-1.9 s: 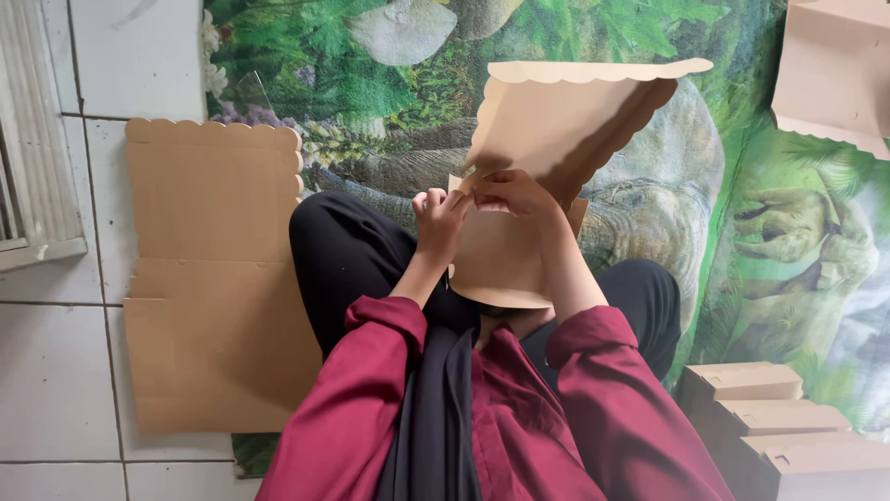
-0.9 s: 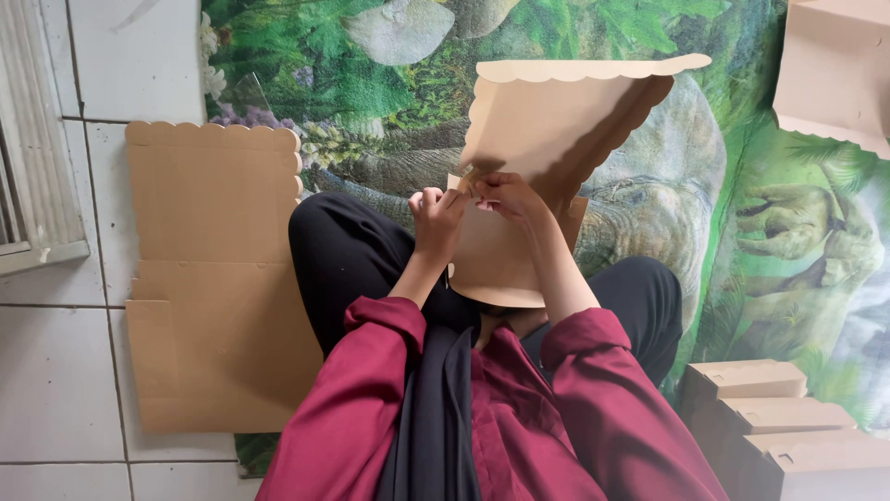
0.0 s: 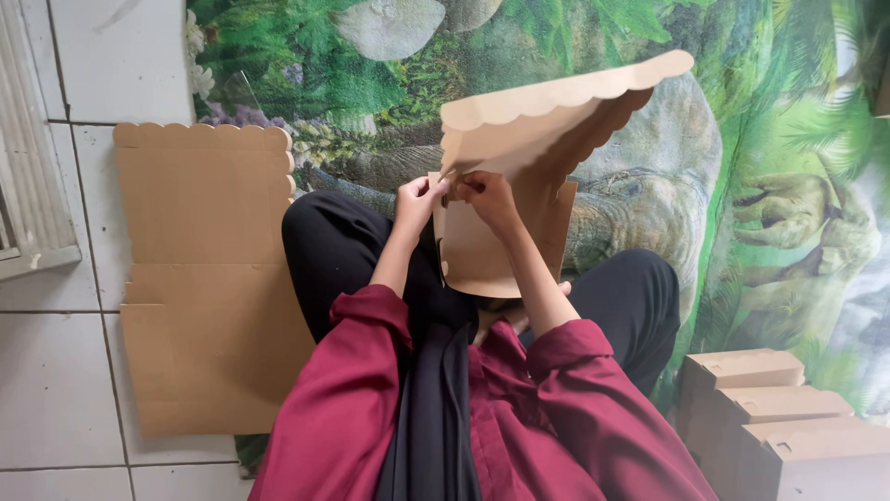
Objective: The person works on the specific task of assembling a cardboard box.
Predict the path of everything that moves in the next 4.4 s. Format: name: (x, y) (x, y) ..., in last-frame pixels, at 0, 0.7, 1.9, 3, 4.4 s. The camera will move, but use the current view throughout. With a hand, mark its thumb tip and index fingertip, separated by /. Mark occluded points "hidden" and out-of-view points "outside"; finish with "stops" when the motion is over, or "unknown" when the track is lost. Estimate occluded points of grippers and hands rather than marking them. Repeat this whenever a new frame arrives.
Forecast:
right hand: (459, 187)/(462, 184) (450, 189)/(457, 185) (449, 190)/(449, 185) (461, 169)/(458, 172) (453, 171)/(461, 170)

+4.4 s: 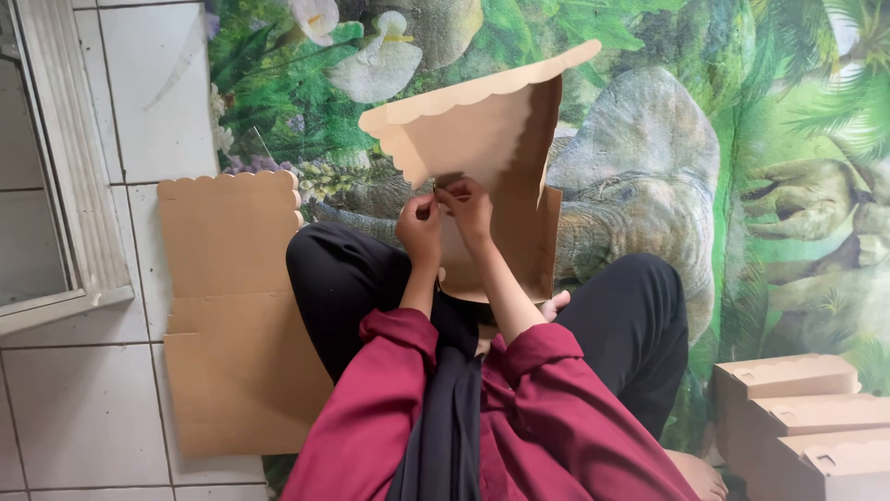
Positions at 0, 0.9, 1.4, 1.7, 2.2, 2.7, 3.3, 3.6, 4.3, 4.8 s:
left hand: (436, 201)/(432, 196) (434, 195)/(425, 199) (436, 194)/(424, 197) (437, 194)/(428, 197) (445, 210)/(421, 197) (460, 235)/(447, 205) (456, 232)/(460, 192) (466, 230)/(469, 211) (483, 245)/(490, 235) (542, 170)/(529, 163)
right hand: (437, 190)/(447, 190) (435, 192)/(435, 192) (433, 197)/(433, 192) (463, 199)/(457, 194) (556, 235)/(575, 217) (547, 244)/(564, 227) (548, 246)/(553, 225) (540, 243)/(546, 223) (563, 199)/(564, 195) (565, 201)/(565, 199)

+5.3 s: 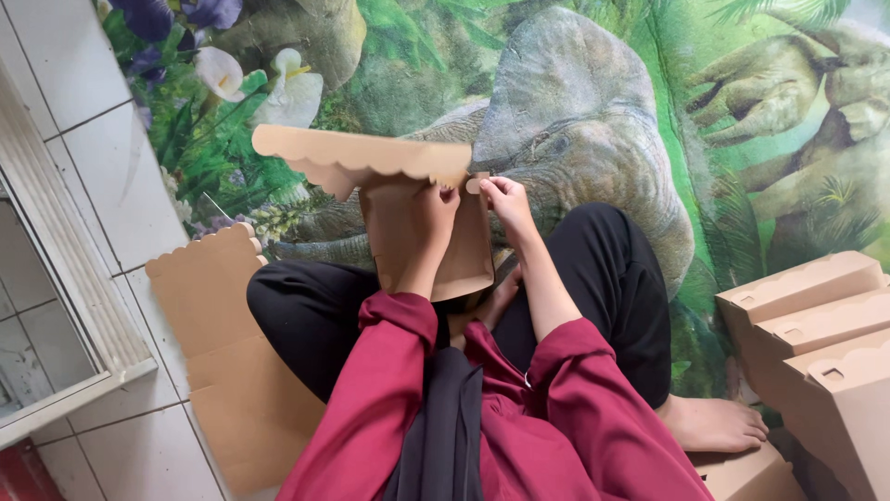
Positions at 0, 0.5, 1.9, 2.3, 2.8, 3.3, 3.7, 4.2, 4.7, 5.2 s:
left hand: (452, 190)/(449, 197) (461, 193)/(456, 201) (456, 190)/(457, 184) (461, 187)/(462, 184) (459, 186)/(461, 185) (462, 180)/(465, 175) (466, 186)/(469, 181) (457, 185)/(457, 179) (442, 186)/(439, 180) (333, 312)/(335, 308)
right hand: (479, 181)/(474, 181) (466, 189)/(471, 186) (460, 182)/(466, 180) (463, 185)/(469, 182) (470, 184)/(479, 173) (469, 198)/(478, 194) (480, 190)/(485, 192) (466, 187)/(477, 186) (468, 178)/(472, 182) (457, 174)/(472, 175)

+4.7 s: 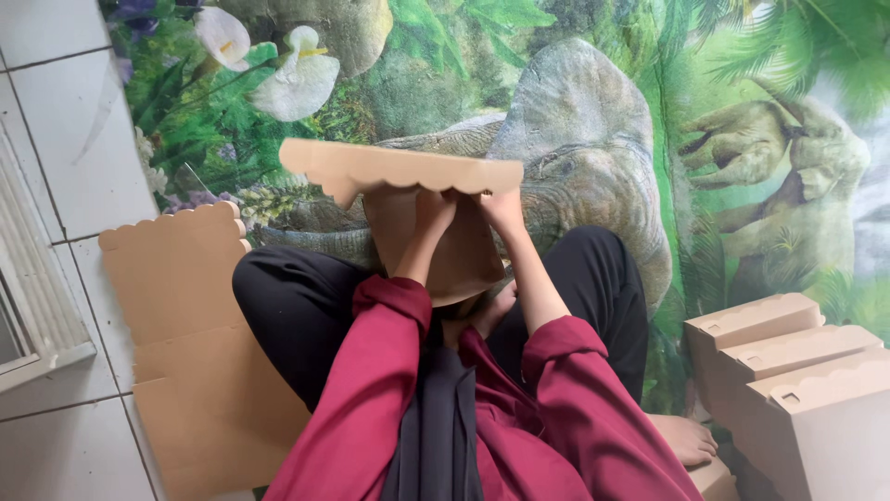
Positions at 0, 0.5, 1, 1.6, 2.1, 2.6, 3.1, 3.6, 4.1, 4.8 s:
brown cardboard box with scalloped lid: (421, 212) (426, 196) (430, 159) (433, 177) (422, 184) (423, 219) (432, 226) (437, 219) (438, 207) (444, 198)
left hand: (454, 189)/(450, 182) (345, 305)/(349, 301) (301, 320)/(301, 313) (301, 317)/(304, 308) (349, 202)/(303, 169) (362, 207)/(374, 175) (386, 266)/(380, 253) (391, 249)/(371, 239) (407, 256)/(396, 250) (431, 258)/(422, 252)
right hand: (480, 185)/(484, 188) (472, 178)/(486, 182) (481, 183)/(486, 186) (484, 184)/(486, 187) (474, 162)/(475, 156) (483, 189)/(462, 172) (504, 190)/(466, 180) (445, 285)/(429, 238) (462, 252)/(435, 229) (494, 275)/(493, 258)

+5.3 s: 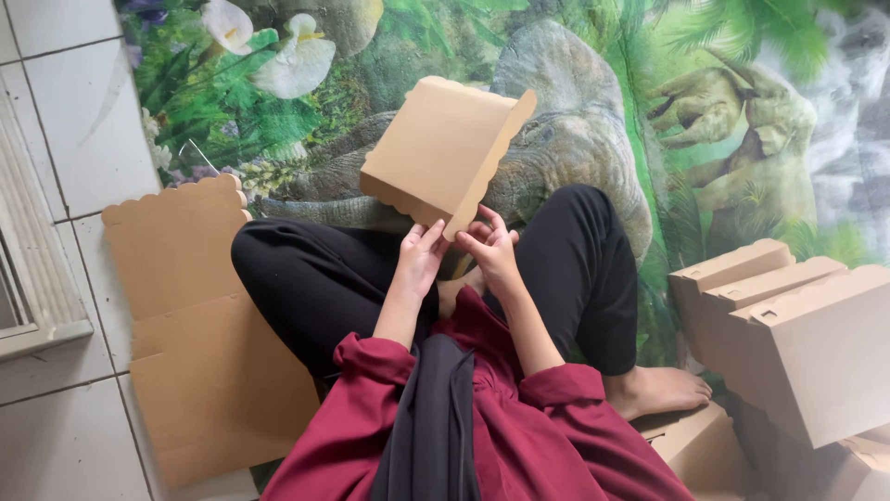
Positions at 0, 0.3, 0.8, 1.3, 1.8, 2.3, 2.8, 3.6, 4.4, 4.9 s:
brown cardboard box with scalloped lid: (445, 153) (444, 152) (445, 154) (447, 156) (448, 158) (447, 157) (445, 157) (446, 155) (429, 176) (425, 178)
left hand: (447, 215)/(440, 213) (443, 223)/(434, 220) (449, 216)/(437, 218) (448, 221)/(436, 216) (454, 219)/(446, 217) (438, 230)/(400, 221) (454, 238)/(447, 237) (451, 239)/(446, 237) (390, 262)/(386, 263) (383, 265)/(379, 266)
right hand: (458, 235)/(478, 205) (465, 230)/(484, 204) (464, 226)/(481, 207) (462, 230)/(483, 205) (467, 228)/(486, 204) (469, 233)/(489, 201) (460, 237)/(474, 214) (457, 236)/(467, 214) (522, 160)/(517, 168) (497, 180)/(497, 175)

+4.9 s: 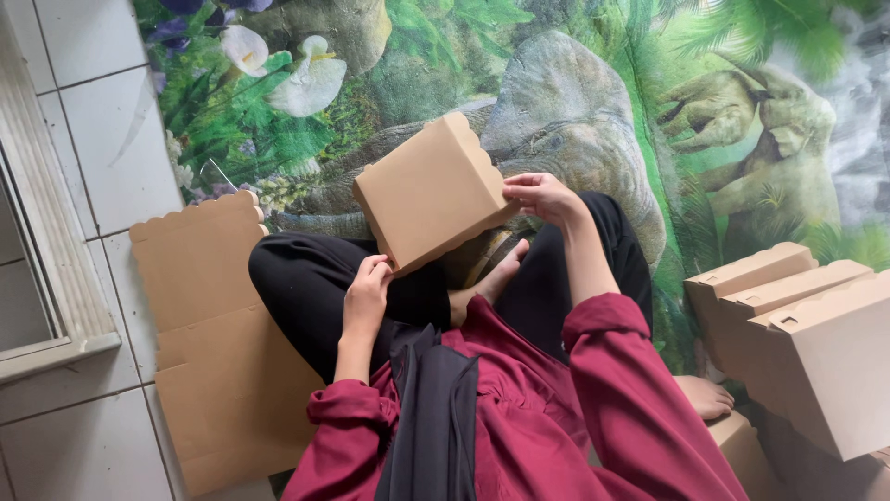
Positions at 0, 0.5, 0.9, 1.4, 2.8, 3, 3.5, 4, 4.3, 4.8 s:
brown cardboard box with scalloped lid: (432, 191) (437, 189) (434, 188) (433, 188) (434, 183) (434, 182) (438, 183) (446, 173) (448, 170) (447, 163)
left hand: (393, 276)/(389, 277) (394, 273)/(388, 275) (390, 269)/(383, 270) (393, 270)/(388, 272) (398, 267)/(395, 266) (397, 269)/(394, 269) (414, 270)/(409, 270) (453, 254)/(450, 250) (458, 259)/(448, 238) (456, 237)/(455, 235)
right hand: (504, 190)/(504, 185) (500, 198)/(508, 190) (522, 176)/(514, 175) (508, 190)/(513, 188) (519, 174)/(518, 165) (516, 173)/(520, 168) (523, 174)/(526, 167) (466, 251)/(493, 220) (476, 242)/(491, 216) (479, 232)/(497, 211)

